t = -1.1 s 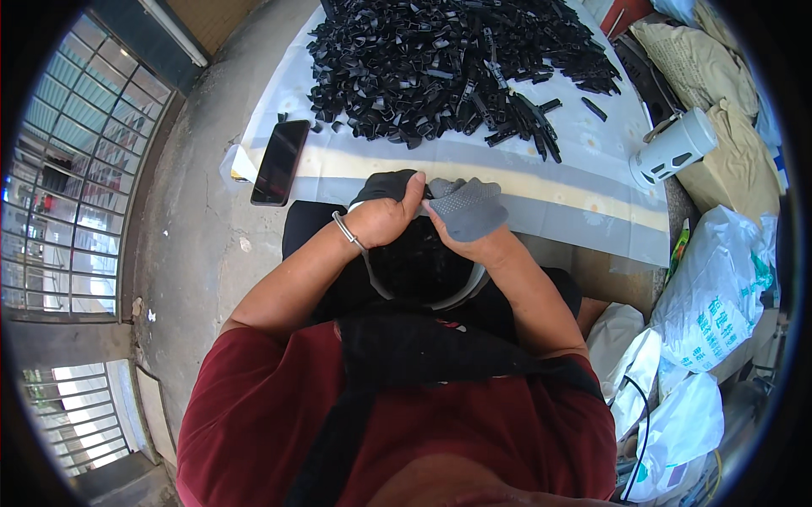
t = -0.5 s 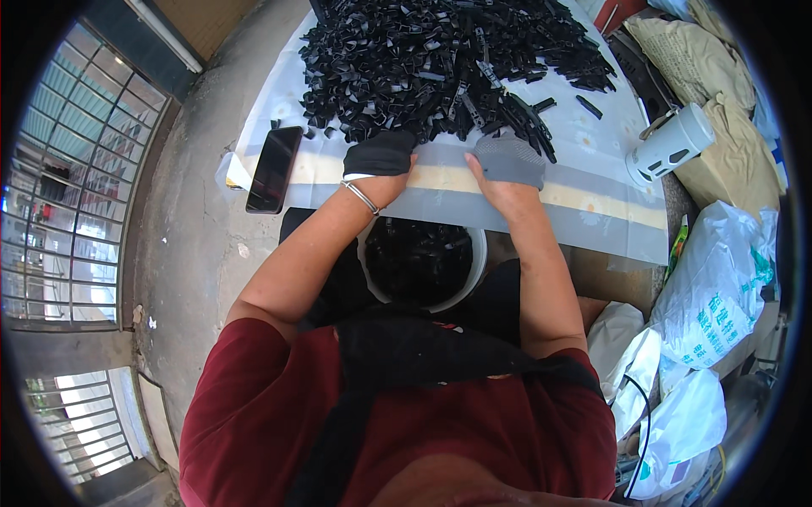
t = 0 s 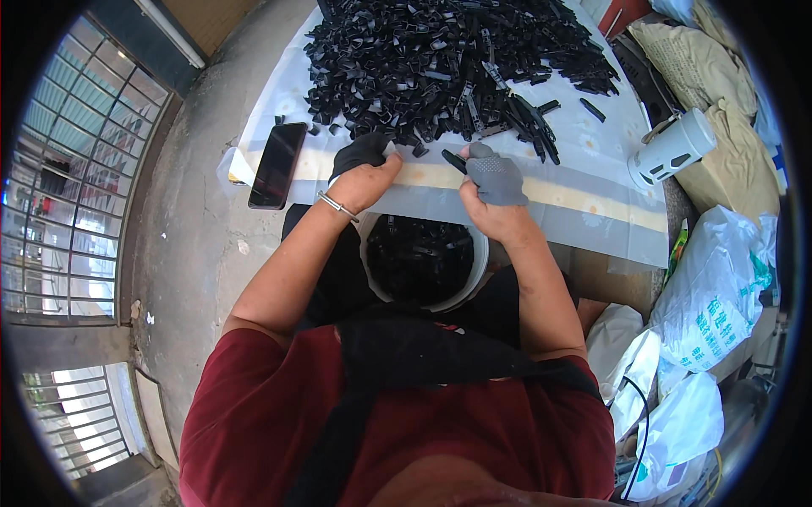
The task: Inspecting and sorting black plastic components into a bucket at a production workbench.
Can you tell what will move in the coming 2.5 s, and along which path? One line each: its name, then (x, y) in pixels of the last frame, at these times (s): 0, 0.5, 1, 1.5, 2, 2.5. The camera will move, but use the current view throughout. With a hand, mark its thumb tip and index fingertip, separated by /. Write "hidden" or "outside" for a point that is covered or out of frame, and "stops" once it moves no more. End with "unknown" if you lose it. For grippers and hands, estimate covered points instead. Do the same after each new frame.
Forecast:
long black plastic strip: (455, 161) (418, 210) (415, 203) (422, 203) hidden hidden
bunch of black plastic strips: (543, 141) (543, 141) (543, 141) (543, 141) (541, 134) (482, 158)
left hand: (394, 154)/(386, 139) (418, 208)/(427, 192) (410, 190)/(416, 209) (409, 179)/(409, 202) (412, 181)/(399, 167) (414, 173)/(417, 161)
right hand: (474, 173)/(470, 153) (426, 221)/(423, 197) (413, 218)/(423, 197) (432, 215)/(440, 205) (529, 141)/(542, 143) (516, 160)/(516, 146)

